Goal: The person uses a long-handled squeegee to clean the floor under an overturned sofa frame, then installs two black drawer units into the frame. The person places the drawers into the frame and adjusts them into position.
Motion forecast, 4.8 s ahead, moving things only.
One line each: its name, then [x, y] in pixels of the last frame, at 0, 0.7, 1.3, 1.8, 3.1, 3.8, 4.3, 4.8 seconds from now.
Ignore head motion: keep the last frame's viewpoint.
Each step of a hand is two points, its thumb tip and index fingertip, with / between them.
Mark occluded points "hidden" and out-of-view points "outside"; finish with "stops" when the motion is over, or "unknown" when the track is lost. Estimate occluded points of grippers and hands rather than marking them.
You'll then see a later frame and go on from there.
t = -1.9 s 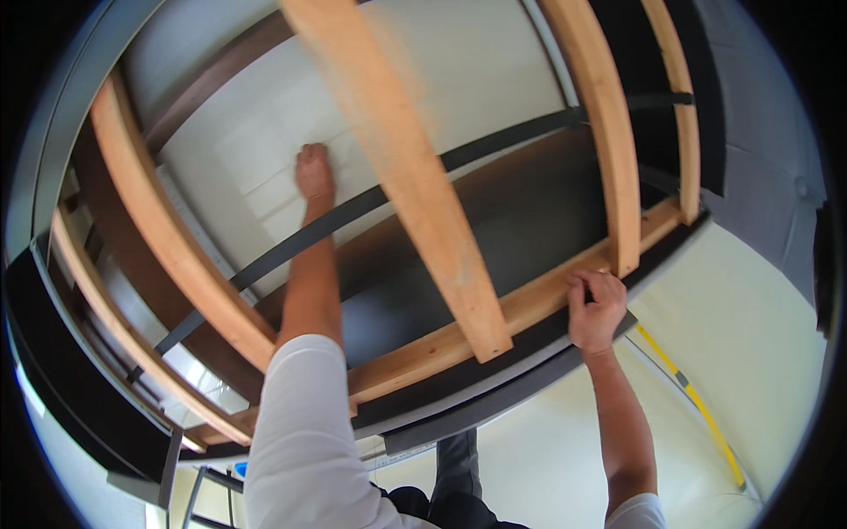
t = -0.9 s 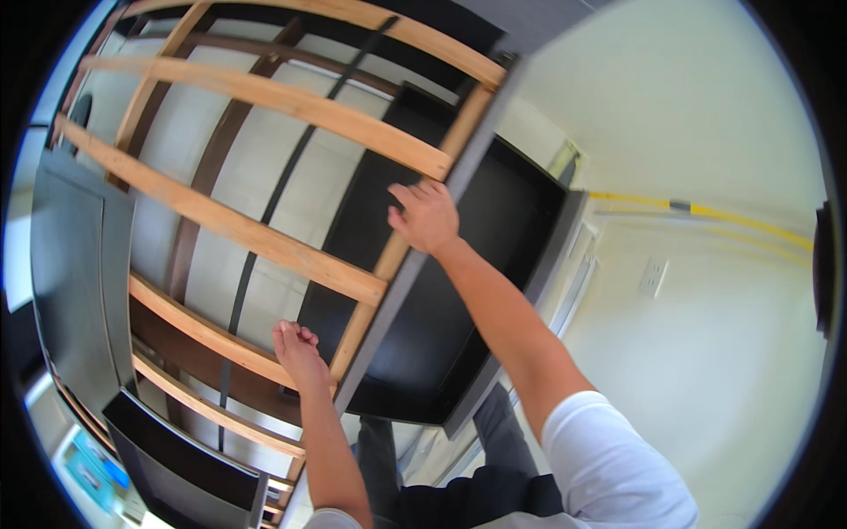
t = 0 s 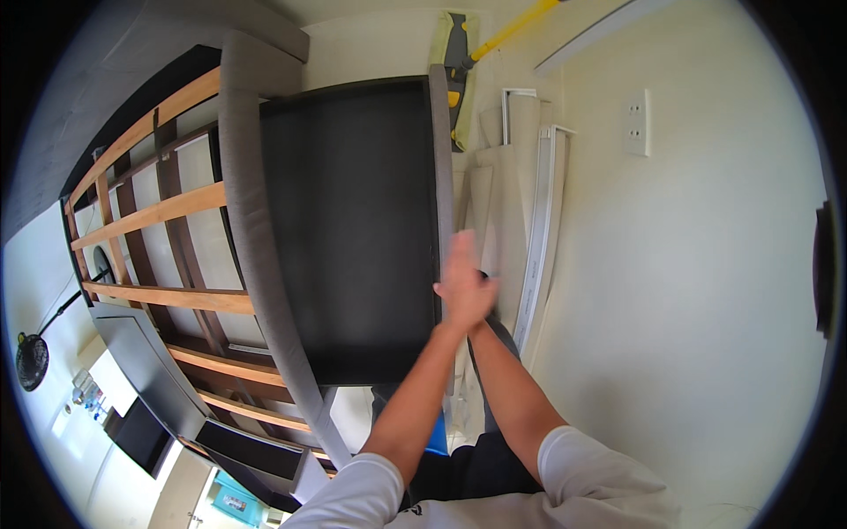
black drawer with grey front: [355, 231] [370, 244] [388, 250] [401, 262] [401, 283] [379, 297] [383, 303] [380, 311]
left hand: [483, 276]/[468, 236] [335, 356]/[304, 341] [340, 363]/[315, 349] [365, 381]/[362, 383] [401, 373]/[401, 373] [394, 378]/[387, 375] [397, 377]/[393, 377] [388, 380]/[383, 380]
right hand: [443, 285]/[461, 270] [452, 291]/[461, 277] [473, 307]/[479, 299] [491, 292]/[499, 287] [520, 269]/[523, 263] [521, 271]/[521, 265] [523, 261]/[524, 255] [518, 259]/[519, 254]

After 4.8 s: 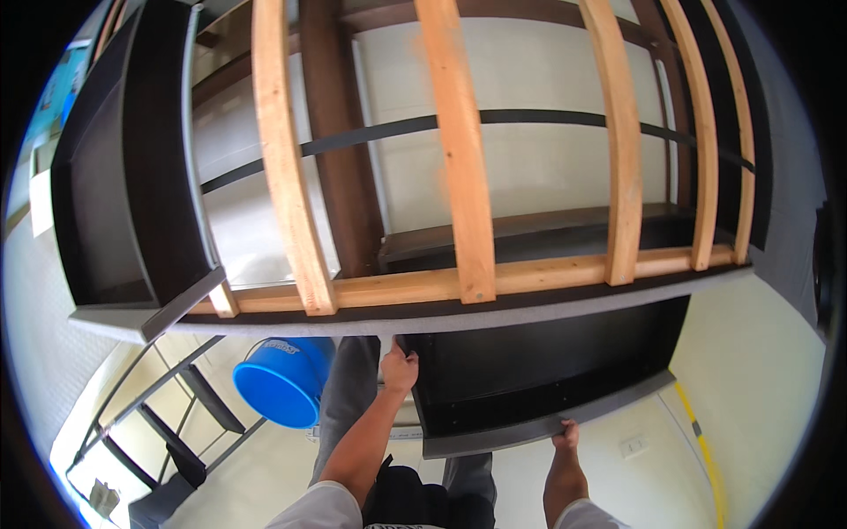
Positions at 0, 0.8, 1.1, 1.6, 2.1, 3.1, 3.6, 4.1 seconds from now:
black drawer with grey front: [543, 357] [537, 343] [545, 268] [529, 239] [521, 165] [590, 125] stops
left hand: [412, 352]/[395, 337] [414, 324]/[407, 312] [403, 296]/[394, 284] [408, 327]/[398, 313] [378, 320]/[398, 313] [400, 310]/[414, 317] [450, 302]/[444, 281] [451, 305]/[439, 285]
right hand: [565, 419]/[565, 416] [563, 411]/[563, 408] [556, 387]/[557, 384] [563, 365]/[565, 363] [610, 320]/[576, 298] [590, 388]/[584, 378] [639, 318]/[609, 297] [626, 306]/[601, 294]

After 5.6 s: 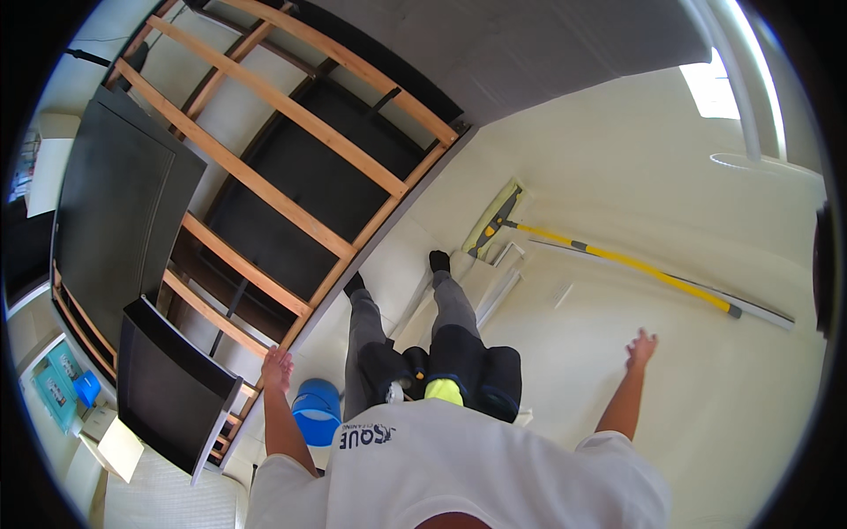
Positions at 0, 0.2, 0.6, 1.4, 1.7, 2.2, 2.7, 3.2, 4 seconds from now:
yellow long-handled squeegee mop: [602, 254] [602, 254] [608, 260] [640, 231] [635, 208] [610, 191] [589, 233] [603, 303] [504, 300]
left hand: [277, 352]/[274, 345] [280, 341]/[274, 331] [346, 357]/[336, 345] [401, 353]/[393, 334] [412, 365]/[404, 348] [474, 306]/[470, 287] [364, 384]/[360, 368] [290, 407]/[285, 394] [304, 435]/[299, 422]
right hand: [641, 331]/[653, 334] [693, 292]/[690, 302] [695, 285]/[688, 296] [748, 241]/[738, 253] [725, 235]/[721, 245] [730, 223]/[720, 230] [683, 281]/[680, 298] [715, 390]/[703, 392] [606, 407]/[585, 412]

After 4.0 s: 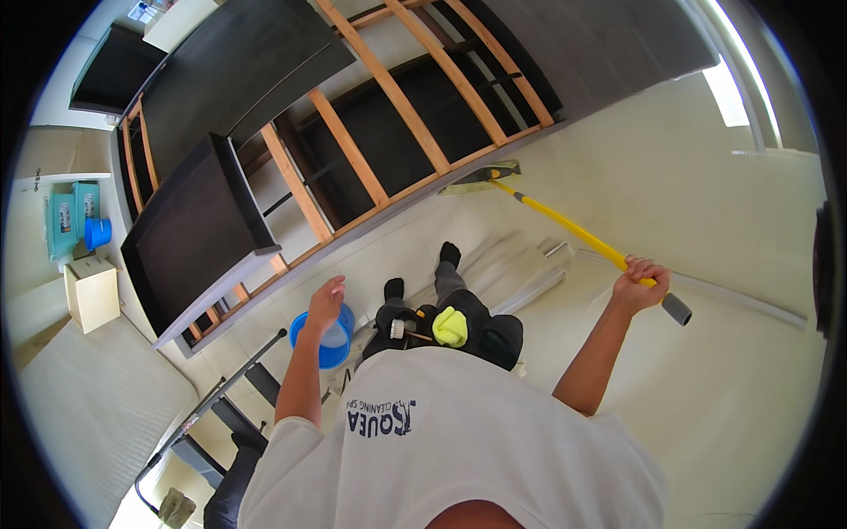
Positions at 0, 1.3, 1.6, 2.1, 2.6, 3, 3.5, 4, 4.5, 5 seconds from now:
yellow long-handled squeegee mop: [572, 226] [553, 264] [525, 305] [555, 291] [496, 308] [474, 343] [592, 272] [560, 257] [526, 298] [484, 331]
left hand: [338, 292]/[341, 277] [288, 330]/[292, 319] [289, 326]/[293, 315] [286, 343]/[288, 332] [295, 334]/[299, 322] [282, 336]/[285, 325] [283, 341]/[284, 330] [285, 328]/[287, 316] [286, 322]/[289, 311] [291, 331]/[295, 321]
right hand: [667, 272]/[650, 278] [622, 310]/[613, 317] [585, 354]/[577, 363] [651, 349]/[637, 356] [582, 373]/[572, 380] [593, 378]/[579, 387] [686, 334]/[673, 340] [599, 338]/[593, 336] [576, 384]/[567, 383] [574, 379]/[559, 381]

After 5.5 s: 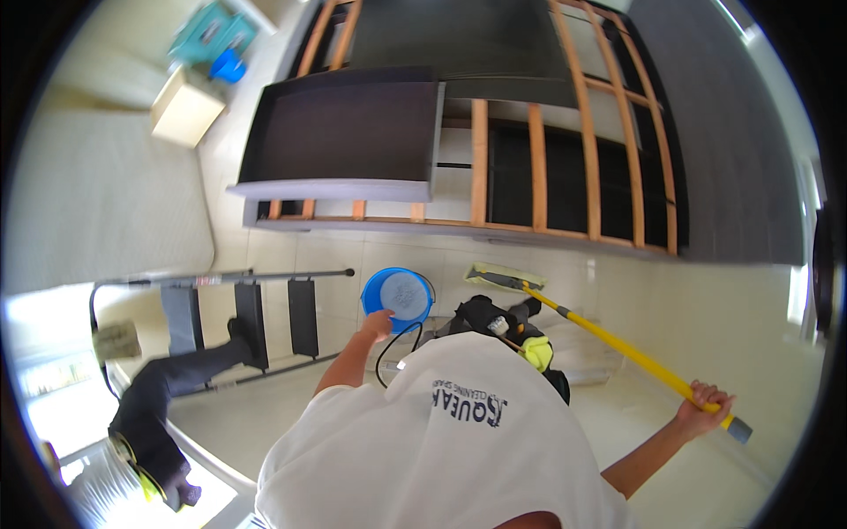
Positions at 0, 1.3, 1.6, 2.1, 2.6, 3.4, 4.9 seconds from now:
yellow long-handled squeegee mop: [615, 344] [660, 253] [658, 243] [688, 278] [715, 369] [584, 407] [584, 407]
left hand: [390, 321]/[395, 314] [447, 392]/[443, 383] [475, 411]/[471, 405] [430, 355]/[425, 344] [420, 210]/[424, 205] [542, 222]/[542, 217] [514, 212]/[513, 210]
right hand: [733, 396]/[712, 405] [705, 167]/[702, 195] [683, 173]/[683, 191] [747, 263]/[742, 273] [757, 429]/[750, 431] [687, 454]/[674, 457] [635, 215]/[635, 218]

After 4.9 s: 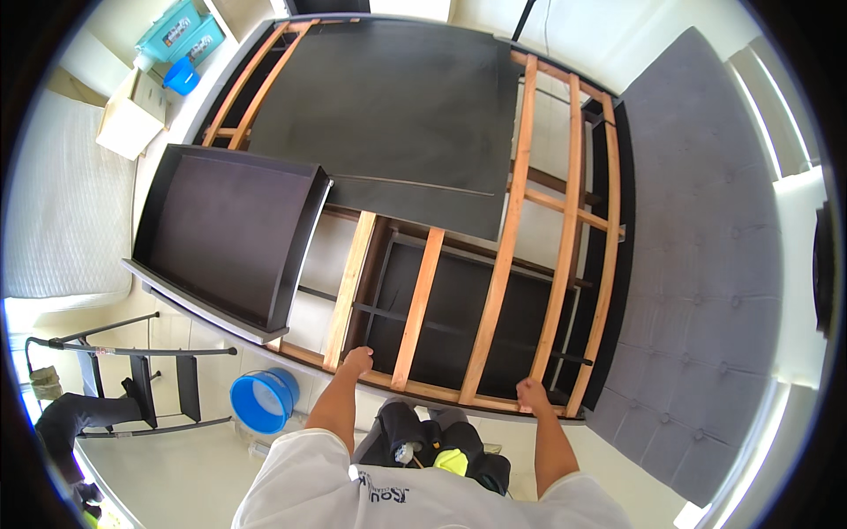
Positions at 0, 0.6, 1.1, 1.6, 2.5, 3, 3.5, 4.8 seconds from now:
large flat black board: [410, 201] [410, 201] [405, 201] [429, 237] [439, 238] [449, 244] [458, 236] [483, 306]
left hand: [366, 358]/[369, 351] [369, 384]/[368, 379] [384, 379]/[385, 374] [365, 298]/[366, 298] [288, 257]/[291, 255] [313, 240]/[310, 252] [336, 254]/[341, 255] [344, 373]/[338, 371]
right hand: [518, 385]/[517, 388] [487, 243]/[484, 246] [489, 226]/[496, 229] [461, 313]/[468, 321] [539, 299]/[539, 304] [558, 327]/[560, 337] [579, 319]/[577, 326] [527, 410]/[531, 412]

